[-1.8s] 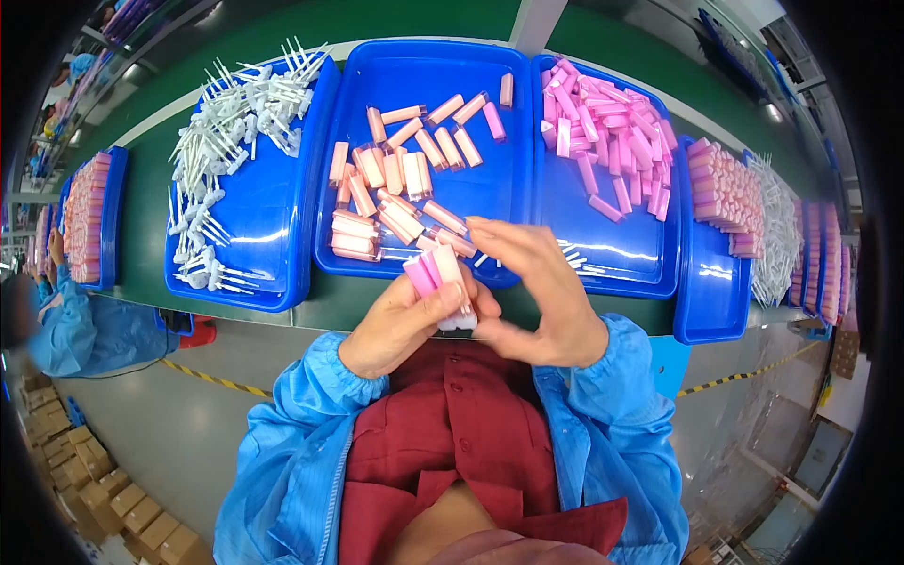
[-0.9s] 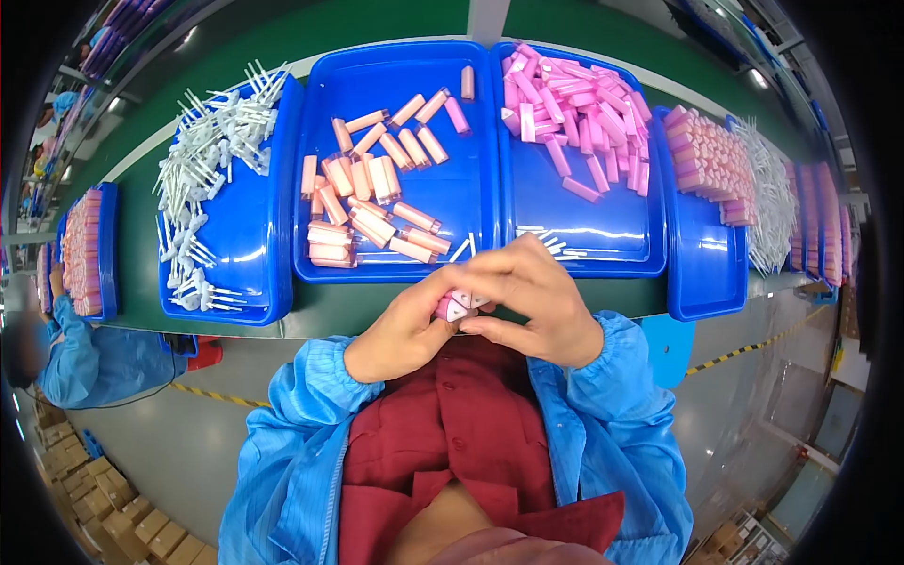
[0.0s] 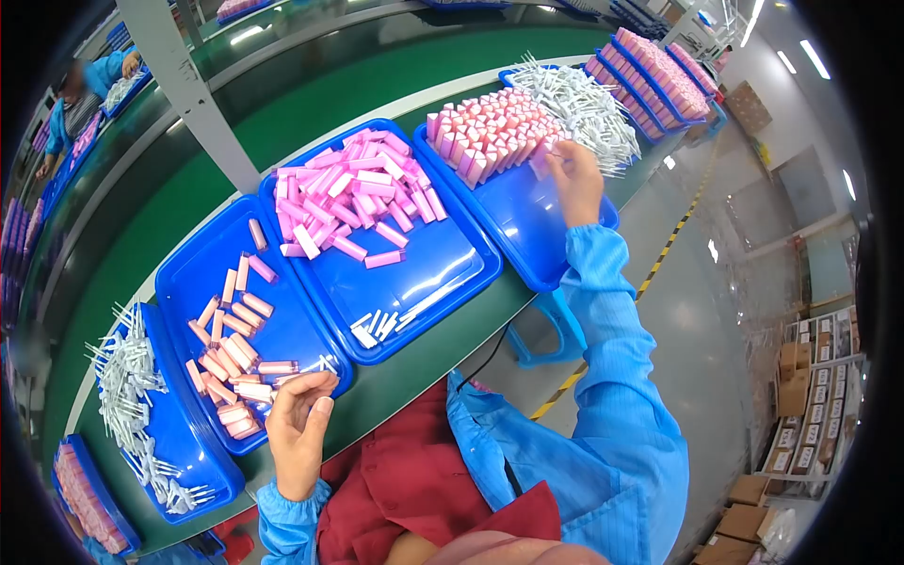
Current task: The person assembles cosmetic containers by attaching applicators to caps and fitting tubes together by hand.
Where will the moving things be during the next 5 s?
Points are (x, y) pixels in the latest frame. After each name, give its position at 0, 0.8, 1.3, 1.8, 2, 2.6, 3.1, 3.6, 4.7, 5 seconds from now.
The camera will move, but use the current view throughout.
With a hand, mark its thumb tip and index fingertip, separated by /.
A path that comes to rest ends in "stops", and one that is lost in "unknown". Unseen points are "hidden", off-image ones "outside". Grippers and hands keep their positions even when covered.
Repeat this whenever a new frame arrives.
assembled pink and peach three-tube set: (547, 157) (526, 165) hidden hidden hidden hidden hidden hidden hidden hidden
white three-prong applicator cap: hidden hidden hidden hidden hidden hidden hidden (150, 464) (327, 410) (327, 405)
white three-prong applicator cap: hidden hidden hidden hidden hidden (163, 438) (178, 440) (186, 437) stops
pink tube: (384, 258) (384, 258) (386, 267) (382, 272) (382, 271) (380, 271) (382, 271) (383, 271) (342, 322) (347, 324)
left hand: (325, 401)/(322, 378) (321, 412)/(318, 391) (184, 457)/(175, 444) (151, 411)/(142, 406) (159, 425)/(149, 416) (180, 464)/(174, 450) (181, 454)/(166, 439) (164, 479)/(147, 461) (332, 430)/(324, 411) (330, 432)/(331, 413)
right hand: (549, 159)/(558, 146) (416, 244)/(414, 227) (383, 287)/(376, 277) (373, 287)/(370, 271) (375, 286)/(371, 269) (372, 289)/(370, 272) (375, 287)/(371, 269) (374, 287)/(371, 268) (327, 318)/(315, 295) (329, 320)/(326, 299)

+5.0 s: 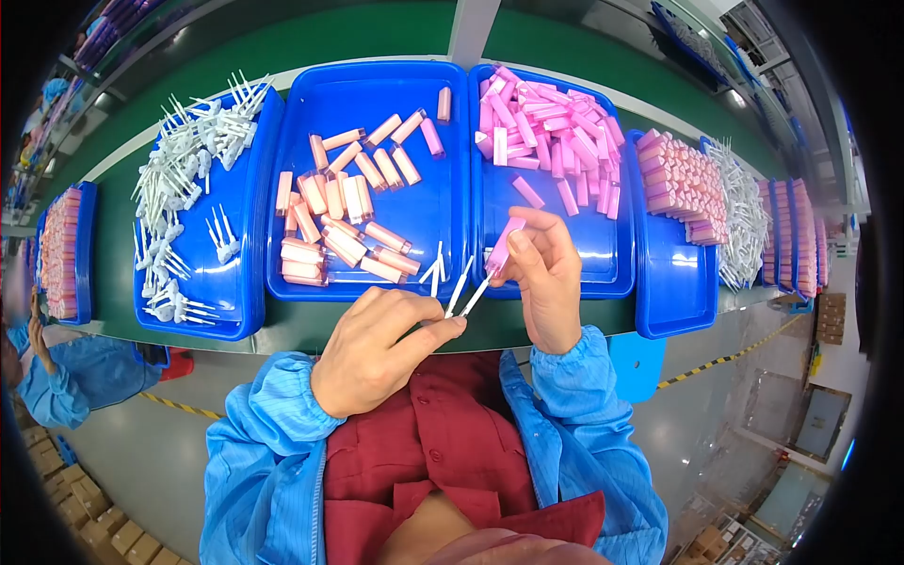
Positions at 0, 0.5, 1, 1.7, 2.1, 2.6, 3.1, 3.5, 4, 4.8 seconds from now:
white three-prong applicator cap: (452, 314) (449, 315) (453, 313) (452, 311) (432, 307) (446, 332) (432, 325) (390, 322) (343, 317) (388, 337)
pink tube: (504, 247) (503, 249) (505, 253) (469, 285) (449, 280) (464, 307) (459, 298) (417, 299) (356, 285) (407, 310)
pink tube: (528, 192) (528, 192) (528, 192) (528, 192) (511, 207) (493, 240) (456, 284) (423, 289) (359, 282) (412, 308)
peach tube: (387, 237) (387, 237) (387, 237) (387, 237) (387, 237) (387, 237) (387, 237) (387, 237) (386, 216) (413, 261)
left hand: (428, 340)/(457, 325) (428, 340)/(449, 326) (430, 339)/(454, 324) (431, 335)/(455, 312) (414, 323)/(434, 310) (431, 348)/(446, 330) (417, 345)/(432, 320) (392, 332)/(382, 306) (344, 330)/(329, 311) (384, 355)/(384, 330)
right hand: (513, 235)/(510, 213) (505, 241)/(514, 215) (503, 248)/(509, 224) (471, 283)/(475, 253) (522, 221)/(513, 183) (500, 238)/(490, 200) (471, 257)/(463, 239) (434, 268)/(423, 248) (392, 231)/(390, 211) (400, 259)/(402, 230)

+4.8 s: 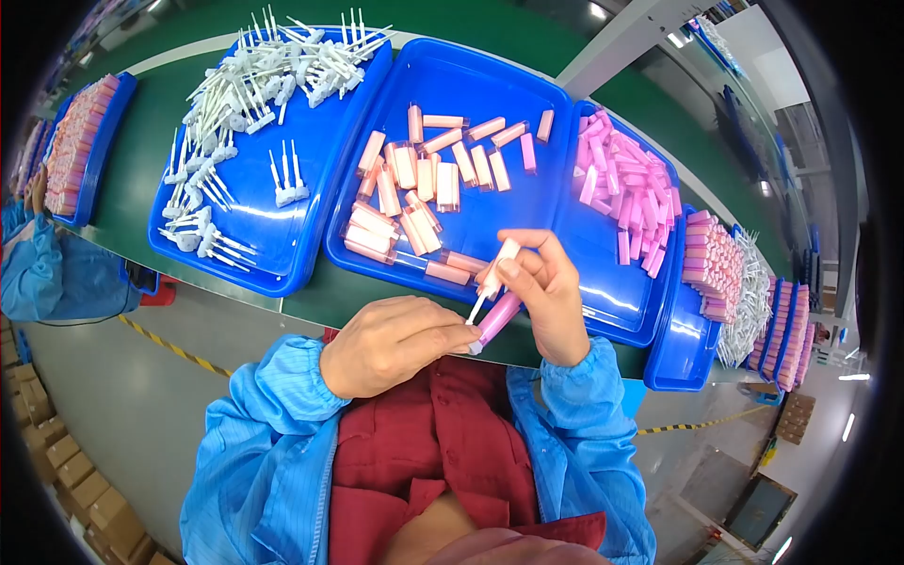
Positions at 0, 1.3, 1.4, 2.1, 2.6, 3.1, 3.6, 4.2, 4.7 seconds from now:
white three-prong applicator cap: (472, 339) (496, 351) (497, 357) (471, 344) (596, 307) hidden hidden hidden hidden
white three-prong applicator cap: (290, 189) (290, 189) (290, 189) (290, 189) (286, 164) (259, 180) (330, 201) (498, 325) (524, 356)
pink tube: (499, 318) (491, 304) (492, 312) (487, 346) (611, 312) (717, 315) (722, 314) hidden hidden
pink tube: (624, 247) (624, 247) (624, 247) (624, 247) (624, 247) (624, 247) (624, 247) (606, 259) (563, 279)
left hand: (458, 355)/(473, 332) (509, 323)/(521, 307) (510, 330)/(527, 316) (479, 355)/(492, 303) (284, 201)/(292, 185) (261, 208)/(258, 189) (320, 231)/(319, 207) (482, 341)/(506, 335) (505, 366)/(532, 359)
right hand: (500, 266)/(501, 236) (489, 351)/(505, 275) (489, 353)/(497, 283) (494, 350)/(496, 333) (610, 318)/(639, 297) (724, 312)/(731, 310) (731, 315)/(737, 312) (615, 278)/(621, 268) (582, 286)/(579, 248)

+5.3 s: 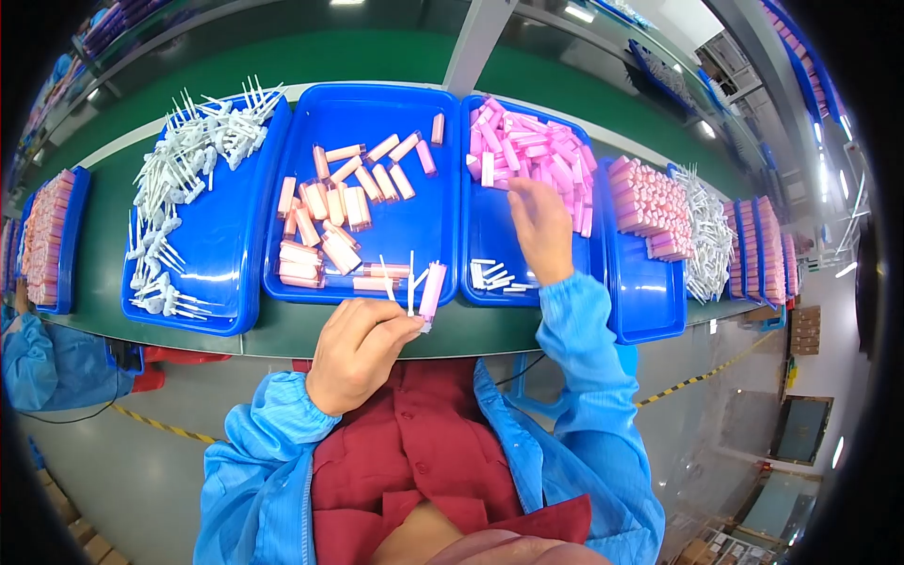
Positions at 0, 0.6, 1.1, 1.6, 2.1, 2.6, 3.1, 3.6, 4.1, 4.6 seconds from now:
white three-prong applicator cap: (415, 316) (428, 319) (427, 324) (399, 308) (354, 299) (355, 301) (378, 314) (373, 311) (394, 342) hidden
pink tube: (432, 291) (449, 297) (449, 304) (430, 292) (384, 270) (367, 279) (386, 289) (375, 274) (377, 309) (390, 354)
pink tube: hidden (502, 230) (462, 248) (421, 271) (366, 267) (370, 272) (393, 284) (387, 265) hidden hidden
peach tube: (403, 182) (403, 182) (403, 182) (403, 182) (403, 182) (408, 208) (413, 245) (410, 273) (401, 313) hidden
left hand: (409, 335)/(417, 320) (416, 338)/(431, 322) (414, 346)/(429, 326) (394, 333)/(403, 314) (356, 315)/(347, 295) (357, 325)/(359, 301) (371, 325)/(385, 309) (377, 320)/(329, 228) (389, 317)/(417, 312) (403, 363)/(416, 340)
right hand: (514, 196)/(517, 183) (507, 232)/(501, 200) (473, 254)/(465, 217) (436, 256)/(430, 236) (398, 184)/(397, 171) (397, 191)/(404, 174) (404, 224)/(408, 211) (399, 275)/(406, 240) (393, 345)/(369, 279) (396, 362)/(376, 335)

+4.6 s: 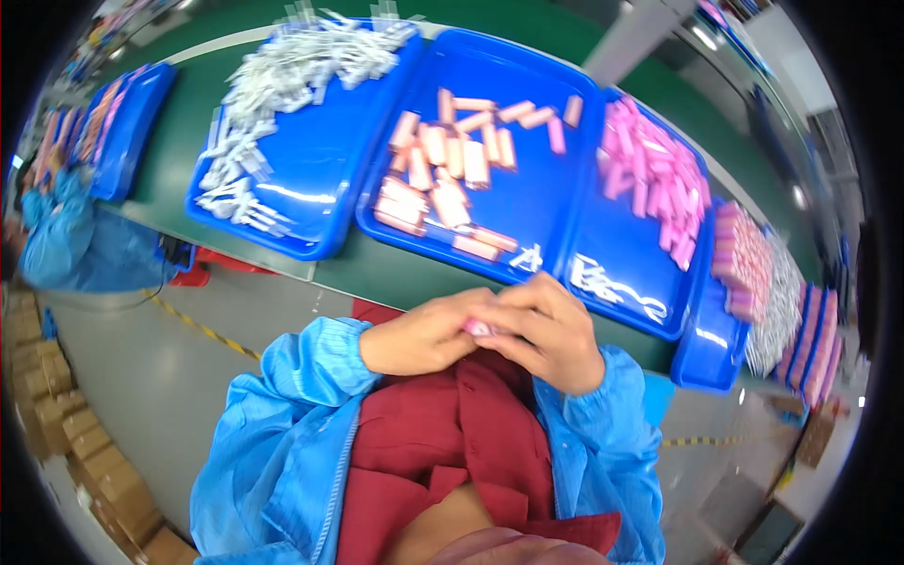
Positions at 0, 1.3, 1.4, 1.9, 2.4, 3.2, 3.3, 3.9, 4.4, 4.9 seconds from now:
white three-prong applicator cap: hidden (245, 162) (246, 166) (444, 251) (494, 266) (562, 326) (557, 324) (545, 296) (548, 312) (542, 319)
pink tube: (476, 328) (737, 303) (736, 301) hidden hidden hidden hidden hidden hidden hidden
pink tube: hidden hidden hidden hidden hidden (613, 259) (608, 261) (574, 280) (573, 295) (563, 306)
pink tube: hidden hidden hidden hidden hidden hidden hidden hidden (633, 255) (582, 275)
left hand: (485, 340)/(506, 321) (231, 163)/(232, 150) (233, 172)/(233, 153) (442, 259)/(429, 226) (488, 265)/(485, 235) (536, 335)/(567, 324) (537, 334)/(563, 319) (523, 307)/(547, 296) (524, 326)/(552, 320) (513, 341)/(548, 330)
right hand: (485, 341)/(479, 309) (743, 302)/(753, 301) (742, 303)/(752, 302) (717, 269)/(720, 265) (670, 243)/(681, 247) (632, 256)/(627, 228) (624, 261)/(621, 229) (617, 275)/(612, 257) (636, 252)/(641, 234) (594, 254)/(595, 240)

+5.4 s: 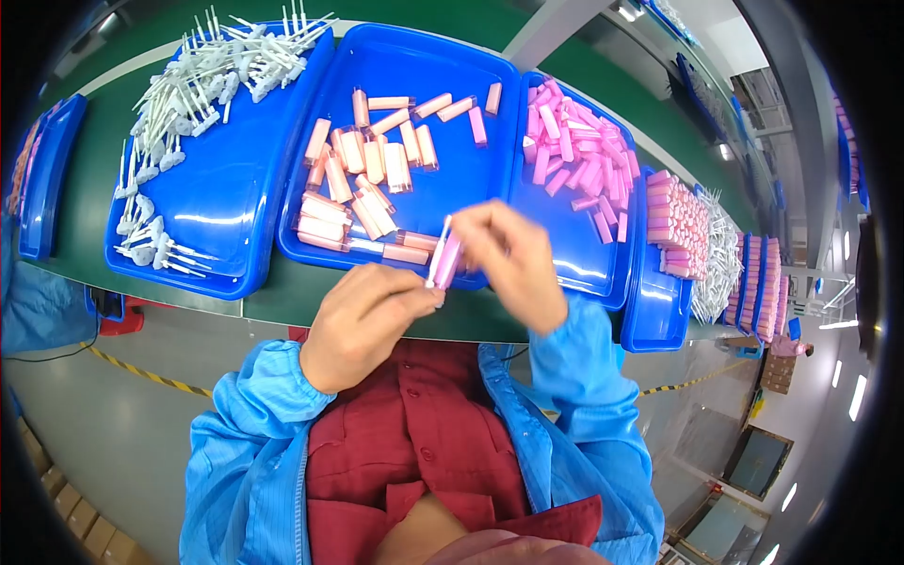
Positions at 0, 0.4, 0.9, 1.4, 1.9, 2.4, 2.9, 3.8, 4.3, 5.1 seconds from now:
white three-prong applicator cap: (431, 290) (372, 274) (421, 316) (445, 320) (401, 300) (412, 307) (432, 308) (472, 333) hidden hidden
pink tube: (448, 263) (402, 246) (447, 286) (470, 292) (452, 295) (461, 299) (471, 298) (456, 303) (447, 306) (445, 318)
pink tube: (442, 256) (393, 234) (438, 283) (462, 288) (447, 271) (453, 281) hidden hidden hidden hidden
peach tube: (455, 109) (439, 141) (452, 225) (469, 245) (423, 239) (432, 248) (450, 279) (458, 295) (462, 305) hidden
left hand: (420, 314)/(437, 292) (363, 286)/(363, 263) (407, 327)/(424, 310) (427, 329)/(448, 314) (386, 295)/(387, 273) (398, 300)/(401, 285) (414, 308)/(405, 289) (483, 294)/(482, 256) (481, 326)/(492, 327) (334, 311)/(333, 280)
right hand: (458, 231)/(457, 230) (447, 140)/(456, 134) (447, 220)/(450, 190) (466, 237)/(476, 217) (488, 260)/(471, 233) (482, 262)/(469, 255) (488, 265)/(490, 255) (460, 337)/(473, 270) (469, 357)/(477, 265) (456, 332)/(455, 310)

